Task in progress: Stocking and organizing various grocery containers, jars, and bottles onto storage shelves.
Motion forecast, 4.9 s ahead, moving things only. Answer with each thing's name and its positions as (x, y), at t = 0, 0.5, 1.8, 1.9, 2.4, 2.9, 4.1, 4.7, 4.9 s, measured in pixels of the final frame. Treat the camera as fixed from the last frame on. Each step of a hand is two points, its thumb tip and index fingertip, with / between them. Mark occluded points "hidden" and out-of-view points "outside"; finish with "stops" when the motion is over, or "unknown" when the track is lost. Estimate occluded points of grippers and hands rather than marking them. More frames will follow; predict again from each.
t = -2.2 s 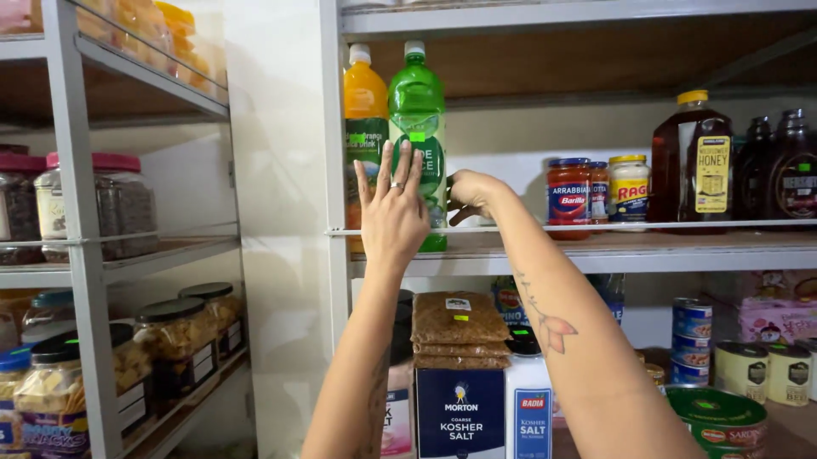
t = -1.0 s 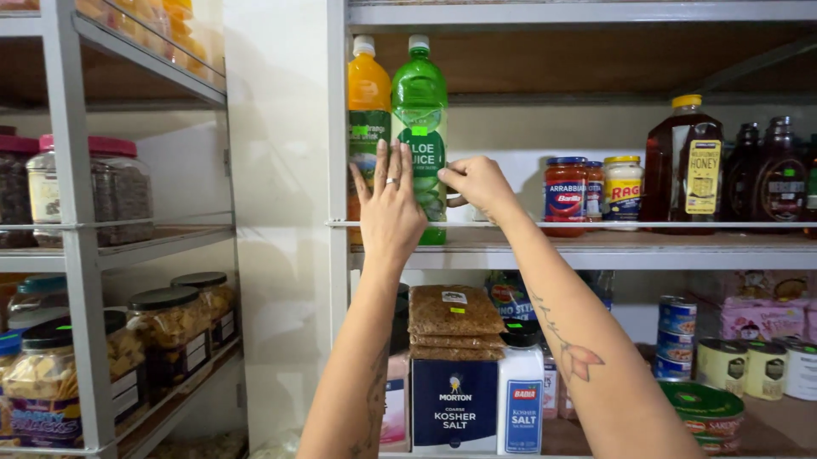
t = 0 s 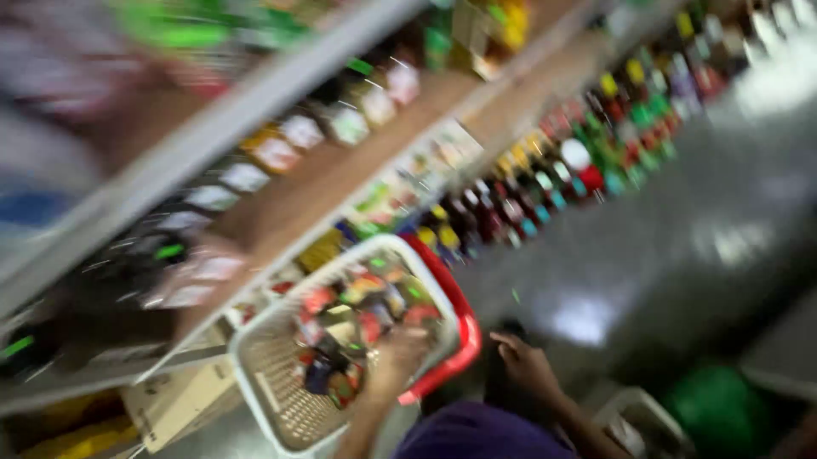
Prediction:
beige sesame dressing bottle: hidden (434, 218) (404, 240) (406, 239) (434, 221) (552, 216) outside (262, 239) (244, 255)
left hand: (420, 345)/(421, 342) (518, 307)/(516, 303) (407, 251)/(390, 236) (405, 248)/(392, 232) (426, 231)/(420, 218) (572, 208)/(532, 216) unknown
right hand: (502, 349)/(496, 335) (521, 333)/(528, 315) (480, 332)/(475, 330) (481, 332)/(475, 330) (503, 332)/(498, 328) (538, 258)/(556, 197) unknown

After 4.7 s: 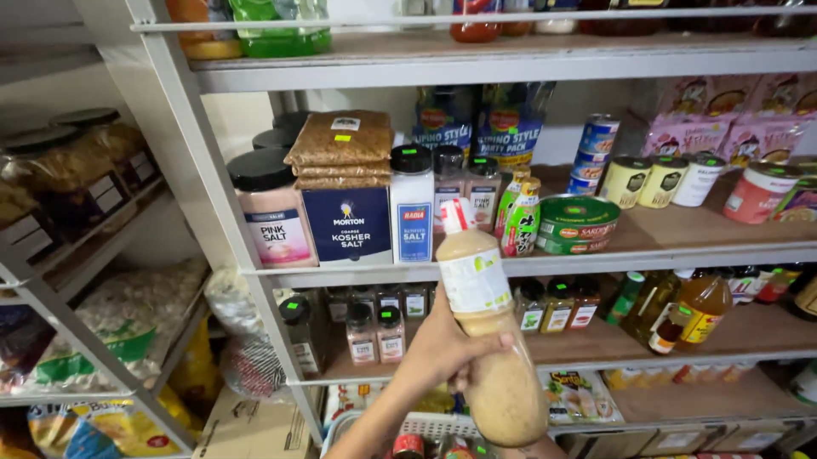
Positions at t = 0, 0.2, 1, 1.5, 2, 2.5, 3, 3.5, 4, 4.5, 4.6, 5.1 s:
beige sesame dressing bottle: (488, 319) (474, 319) (480, 345) (483, 347) (485, 351) (487, 349) (456, 310) (536, 38) outside outside outside outside
left hand: (505, 340)/(464, 285) (501, 356)/(464, 285) (507, 350)/(437, 300) (515, 359)/(443, 302) (516, 363)/(444, 303) (519, 363)/(448, 302) (482, 321)/(442, 282) (471, 169)/(414, 38) outside outside outside outside
right hand: (512, 333)/(466, 337) (504, 327)/(468, 332) (490, 360)/(454, 344) (490, 363)/(450, 347) (486, 361)/(455, 343) (496, 356)/(469, 334) (467, 346)/(495, 293) (436, 190)/(466, 129) outside outside outside (331, 12)/outside

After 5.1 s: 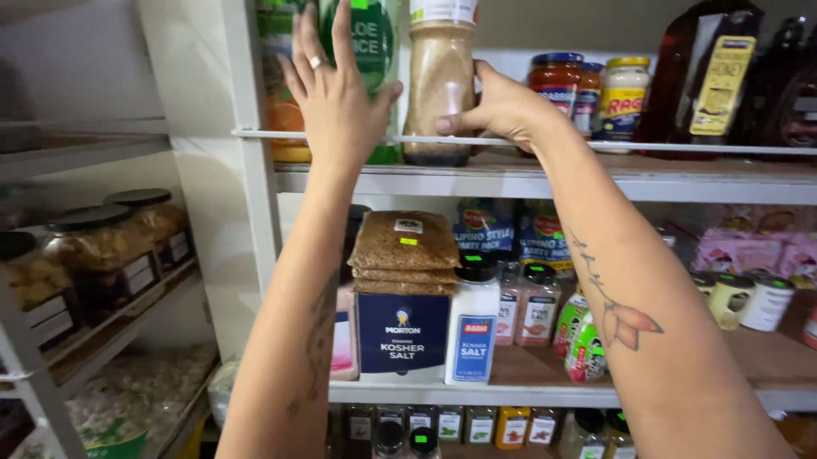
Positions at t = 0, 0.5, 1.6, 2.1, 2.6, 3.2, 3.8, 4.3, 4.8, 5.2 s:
left hand: (403, 86)/(344, 1) (397, 92)/(345, 8) (427, 117)/(378, 10) (427, 118)/(379, 14) outside outside outside outside unknown
right hand: (436, 127)/(452, 66) (431, 130)/(466, 67) (443, 117)/(451, 96) (458, 108)/(453, 74) outside outside outside outside outside outside

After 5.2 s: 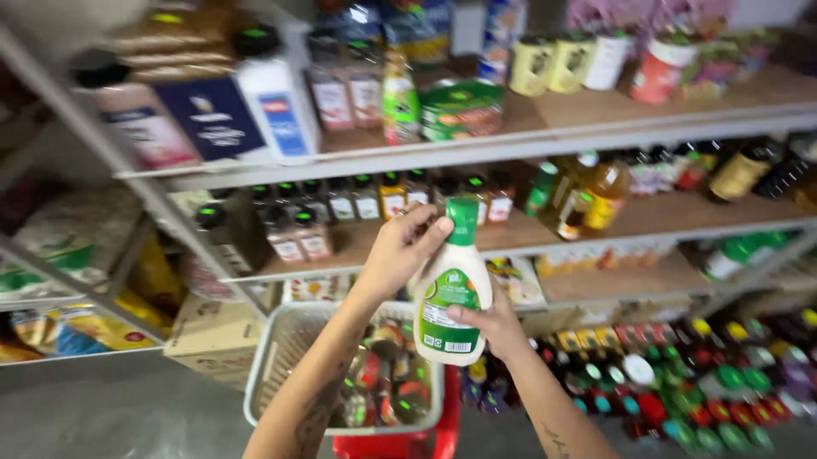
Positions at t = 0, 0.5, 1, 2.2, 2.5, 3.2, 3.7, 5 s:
white Caesar dressing bottle with green cap: (453, 291) (321, 252) (335, 235) (345, 234) (345, 231) (305, 154) outside outside
left hand: (452, 229)/(450, 219) (287, 180)/(314, 185) (299, 171)/(322, 177) (314, 167)/(336, 172) (316, 164)/(339, 172) (270, 94)/(285, 42) outside outside
right hand: (451, 312)/(458, 271) (328, 268)/(333, 233) (345, 254)/(344, 228) (352, 250)/(351, 216) (345, 245)/(350, 202) (324, 200)/(337, 108) outside outside

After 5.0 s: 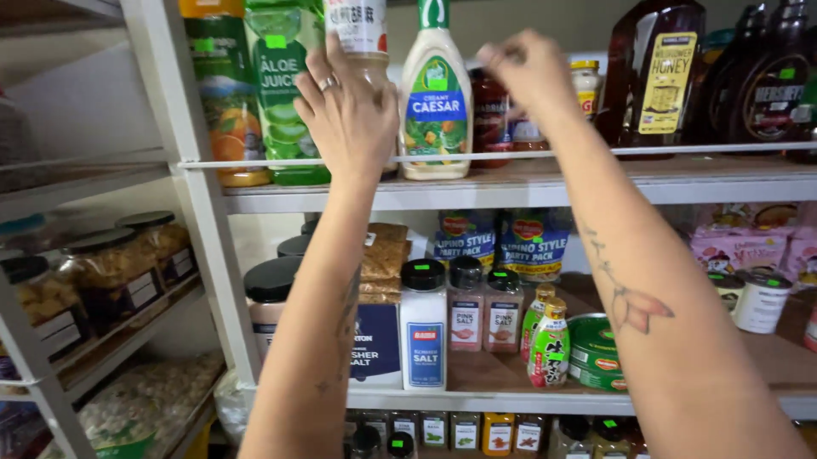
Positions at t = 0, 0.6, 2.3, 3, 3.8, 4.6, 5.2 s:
left hand: (393, 86)/(330, 34) (464, 117)/(452, 35) (523, 453)/(524, 430) outside outside outside outside
right hand: (467, 74)/(485, 63) (479, 103)/(497, 59) outside outside outside outside outside

